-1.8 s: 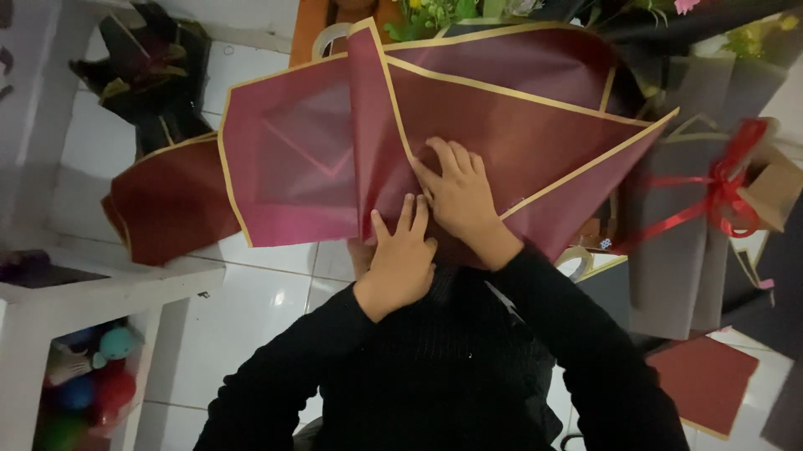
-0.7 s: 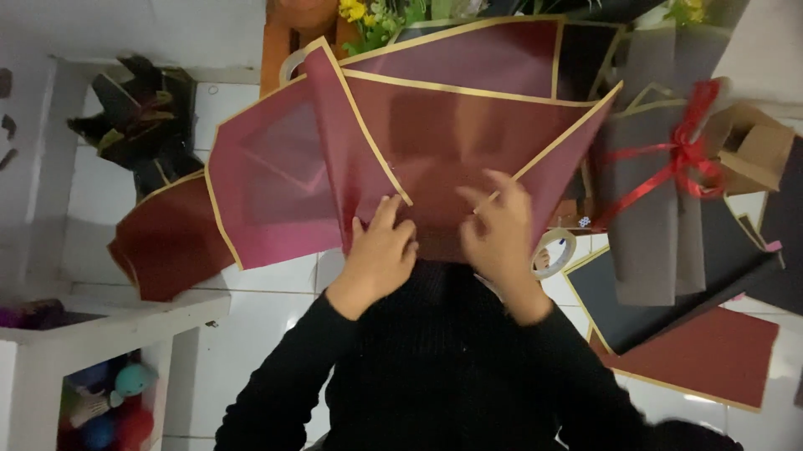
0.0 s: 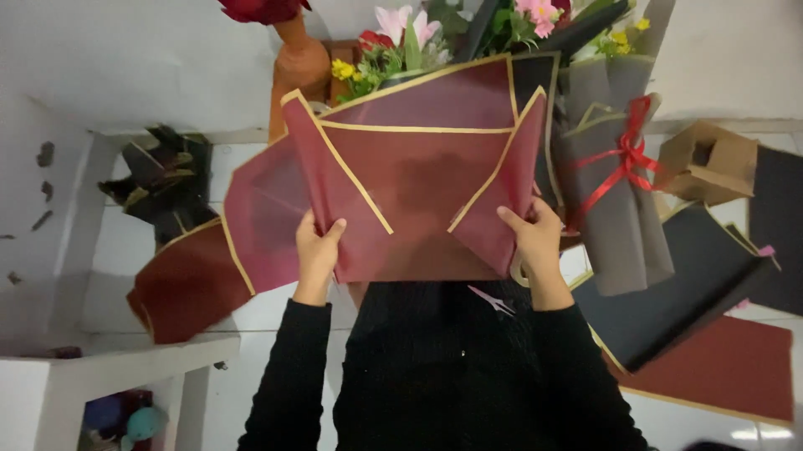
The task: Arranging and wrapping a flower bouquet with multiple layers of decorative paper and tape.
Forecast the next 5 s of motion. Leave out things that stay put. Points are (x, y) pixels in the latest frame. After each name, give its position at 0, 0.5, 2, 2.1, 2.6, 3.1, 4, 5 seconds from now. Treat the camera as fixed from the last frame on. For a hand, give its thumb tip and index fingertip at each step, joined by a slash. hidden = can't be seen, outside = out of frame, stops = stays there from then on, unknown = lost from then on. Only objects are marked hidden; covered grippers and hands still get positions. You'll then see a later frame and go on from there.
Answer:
folded maroon wrapping paper with gold edge: (420, 200) (387, 177) (402, 187) (404, 185) (420, 178) (400, 211) (435, 211) (432, 195)
flower bouquet in black paper: (521, 31) (521, 31) (521, 66) (527, 70) (541, 17) outside (405, 137) (408, 137)
left hand: (345, 221)/(326, 204) (326, 222)/(302, 208) (462, 117)/(448, 106) (465, 116)/(453, 102) (477, 75)/(470, 37) (414, 82)/(399, 39) (416, 205)/(401, 195) (404, 210)/(382, 198)
right hand: (497, 208)/(513, 197) (459, 186)/(472, 164) (492, 147)/(511, 130) (492, 146)/(513, 130) (481, 150)/(529, 124) (483, 182)/(521, 151) (490, 216)/(504, 214) (432, 244)/(446, 254)

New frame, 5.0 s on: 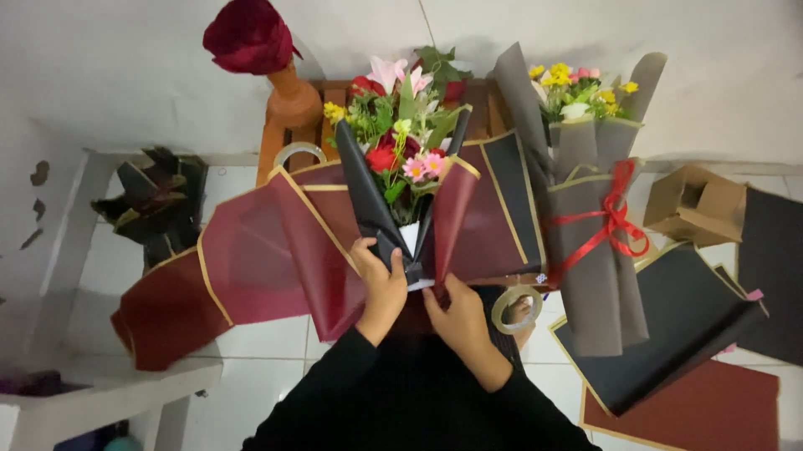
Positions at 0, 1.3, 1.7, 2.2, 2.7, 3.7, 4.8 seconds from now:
folded maroon wrapping paper with gold edge: (427, 238) (423, 244) (374, 256) (393, 245) (401, 231) (410, 239) (391, 268)
left hand: (398, 251)/(377, 239) (413, 281)/(403, 271) (328, 276)/(287, 255) (367, 294)/(356, 298) (409, 300)/(405, 310) (417, 318)/(413, 311) (334, 271)/(325, 256)
right hand: (426, 290)/(439, 300) (419, 293)/(415, 288) (416, 285)/(414, 278) (411, 282)/(415, 277) (416, 280)/(416, 277) (418, 278)/(424, 285) (405, 271)/(461, 216)

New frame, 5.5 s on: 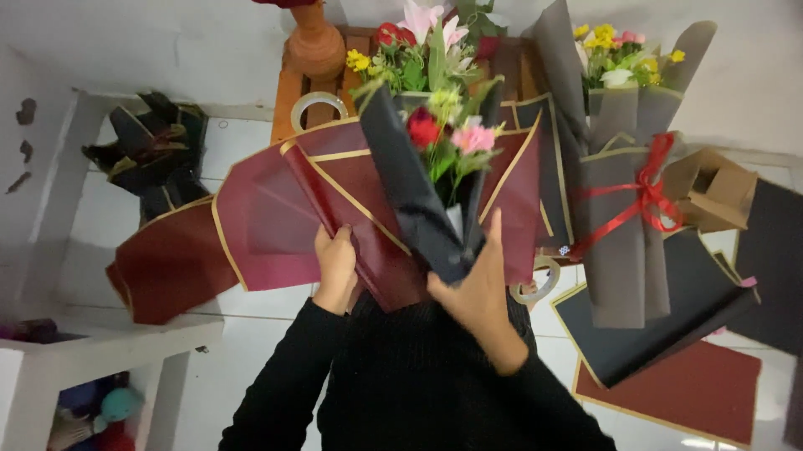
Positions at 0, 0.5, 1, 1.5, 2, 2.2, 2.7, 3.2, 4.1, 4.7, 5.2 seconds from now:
folded maroon wrapping paper with gold edge: (395, 232) (404, 219) (396, 198) (410, 183) (416, 181) (416, 183) (432, 179) (428, 176) (442, 176) stops
flower bouquet in black paper: (442, 175) (446, 201) (448, 201) (442, 200) (440, 194) (440, 195) (437, 190) (437, 189) (439, 188) stops
left hand: (344, 224)/(337, 210) (379, 235)/(348, 227) (360, 214)/(355, 197) (395, 260)/(391, 252) (421, 270)/(416, 265) (429, 264)/(419, 263) (427, 257)/(418, 265) (424, 256)/(416, 265) (425, 253)/(415, 265) (430, 250)/(405, 252) (419, 249)/(421, 246)
right hand: (434, 274)/(505, 206) (430, 293)/(485, 237) (433, 292)/(482, 248) (420, 291)/(458, 255) (420, 291)/(452, 251) (423, 294)/(450, 248) (521, 208)/(538, 205) (503, 235)/(515, 242) (457, 243)/(466, 257) (454, 246)/(464, 254) (457, 250)/(458, 247)

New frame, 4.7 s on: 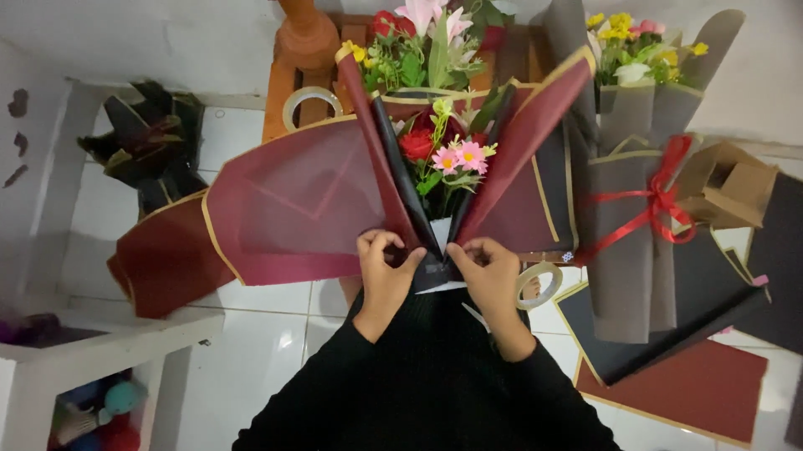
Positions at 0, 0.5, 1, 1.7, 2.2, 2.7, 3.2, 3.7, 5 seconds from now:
folded maroon wrapping paper with gold edge: (445, 172) (445, 173) (446, 168) (468, 137) (475, 134) (463, 166) (436, 169) (450, 168) (440, 188)
flower bouquet in black paper: (442, 184) (441, 186) (442, 179) (451, 160) (457, 158) (452, 169) (449, 171) (461, 170) (463, 170)
left hand: (426, 250)/(400, 252) (415, 250)/(417, 246) (421, 244)/(387, 215) (414, 246)/(401, 192) (424, 246)/(418, 210) (416, 237)/(404, 209) (379, 226)/(382, 221) (382, 232)/(374, 220) (373, 237)/(363, 235)
right hand: (451, 245)/(462, 253) (454, 249)/(455, 246) (443, 242)/(481, 209) (447, 255)/(469, 212) (450, 250)/(471, 209) (511, 220)/(529, 204) (454, 248)/(465, 241) (472, 249)/(463, 260) (469, 258)/(476, 263)

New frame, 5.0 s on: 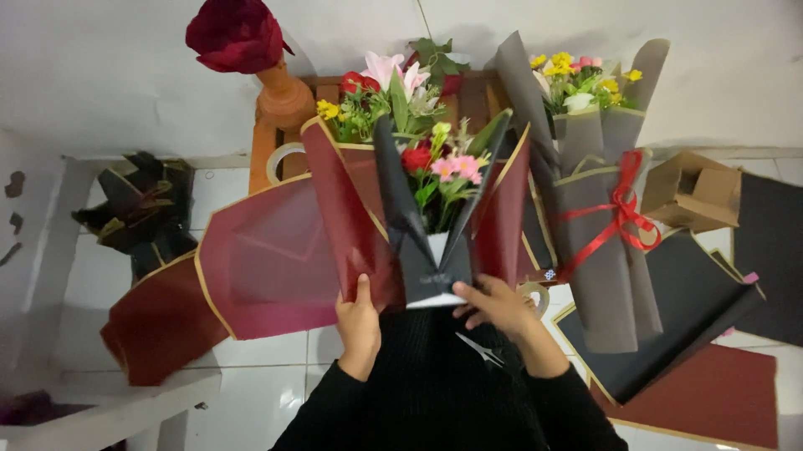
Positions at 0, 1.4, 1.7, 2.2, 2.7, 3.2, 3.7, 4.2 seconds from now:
folded maroon wrapping paper with gold edge: (420, 219) (444, 213) (453, 214) (444, 209) (458, 217) (459, 218) (452, 176) (478, 186)
flower bouquet in black paper: (439, 200) (444, 219) (450, 218) (445, 215) (450, 221) (462, 224) (452, 180) (464, 188)
left hand: (361, 272)/(352, 271) (408, 292)/(400, 291) (424, 299)/(418, 284) (410, 285)/(388, 269) (413, 286)/(385, 266) (424, 288)/(392, 273) (431, 271)/(415, 253) (429, 276)/(400, 235)
right hand: (454, 282)/(464, 287) (454, 300)/(458, 310) (455, 299)/(460, 312) (492, 273)/(500, 280) (496, 277)/(503, 280) (455, 281)/(465, 297) (451, 264)/(465, 273) (453, 277)/(454, 286)

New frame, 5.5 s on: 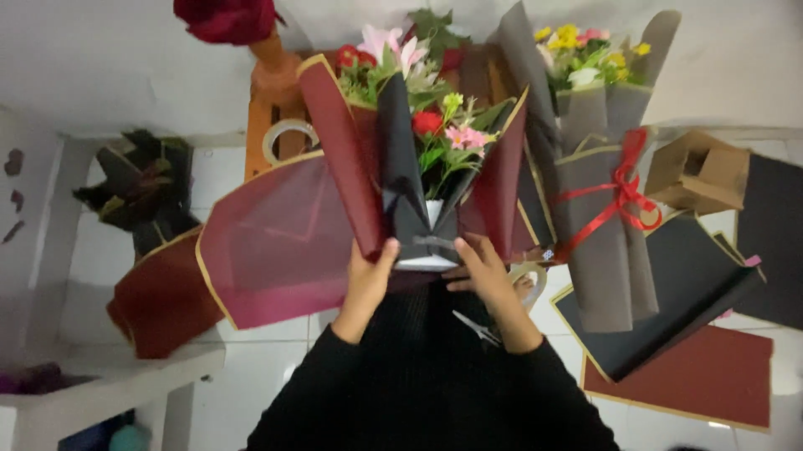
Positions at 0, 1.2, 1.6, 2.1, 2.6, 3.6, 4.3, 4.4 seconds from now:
folded maroon wrapping paper with gold edge: (420, 175) (407, 174) (434, 173) (436, 179) (425, 174) (408, 163) (410, 155) (411, 154)
flower bouquet in black paper: (437, 169) (441, 210) (443, 208) (442, 208) (434, 202) (417, 178) (404, 172) (409, 170)
left hand: (399, 242)/(371, 231) (365, 241)/(351, 239) (404, 253)/(396, 265) (412, 260)/(400, 260) (410, 253)/(380, 236) (391, 245)/(385, 235) (388, 237)/(378, 226) (393, 238)/(381, 228)
right hand: (458, 240)/(467, 236) (452, 294)/(454, 288) (451, 291)/(457, 286) (447, 291)/(453, 287) (449, 285)/(452, 274) (489, 206)/(512, 189) (474, 224)/(484, 232) (458, 223)/(471, 229)

